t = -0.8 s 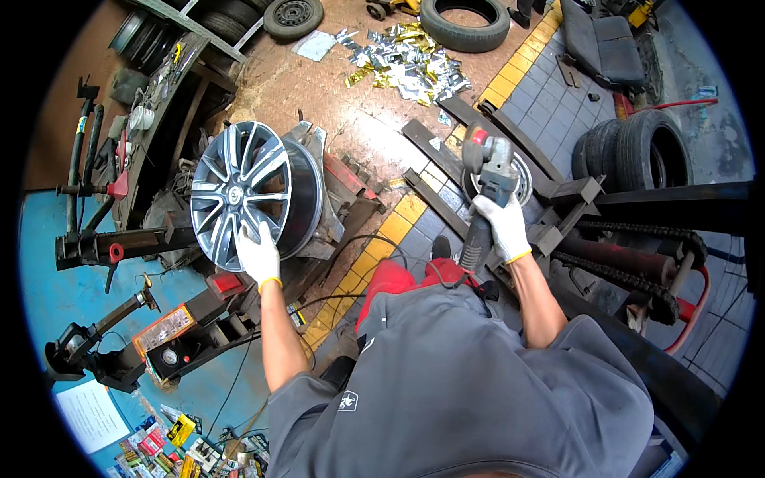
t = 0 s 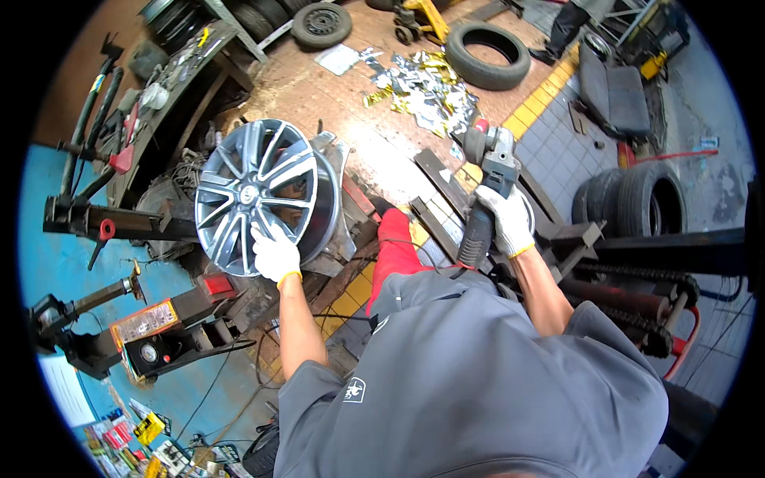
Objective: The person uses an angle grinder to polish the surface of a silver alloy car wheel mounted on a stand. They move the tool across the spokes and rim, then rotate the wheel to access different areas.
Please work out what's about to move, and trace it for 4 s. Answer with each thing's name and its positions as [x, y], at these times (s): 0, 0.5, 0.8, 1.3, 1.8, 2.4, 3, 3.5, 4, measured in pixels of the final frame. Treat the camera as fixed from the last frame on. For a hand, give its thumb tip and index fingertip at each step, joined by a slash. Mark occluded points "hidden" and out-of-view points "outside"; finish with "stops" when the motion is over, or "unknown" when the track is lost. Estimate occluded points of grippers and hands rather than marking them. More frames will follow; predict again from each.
silver and grey alloy wheel: [264, 197] [266, 200] [267, 200] [264, 203] [267, 203] [257, 193] [213, 208] [226, 283] [300, 357]
corded angle grinder: [491, 186] [480, 173] [490, 203] [500, 240] [487, 273] [475, 306] [483, 283] [462, 250] [484, 259]
left hand: [274, 228]/[253, 230] [281, 230]/[258, 232] [276, 229]/[254, 230] [272, 230]/[249, 237] [268, 218]/[270, 221] [216, 176]/[230, 177] [164, 215]/[181, 212] [178, 319]/[193, 309] [261, 400]/[272, 382]
right hand: [481, 192]/[484, 183] [472, 181]/[475, 173] [481, 209]/[485, 201] [496, 242]/[497, 239] [480, 270]/[484, 268] [469, 302]/[473, 302] [475, 282]/[477, 285] [452, 249]/[456, 250] [476, 259]/[475, 256]

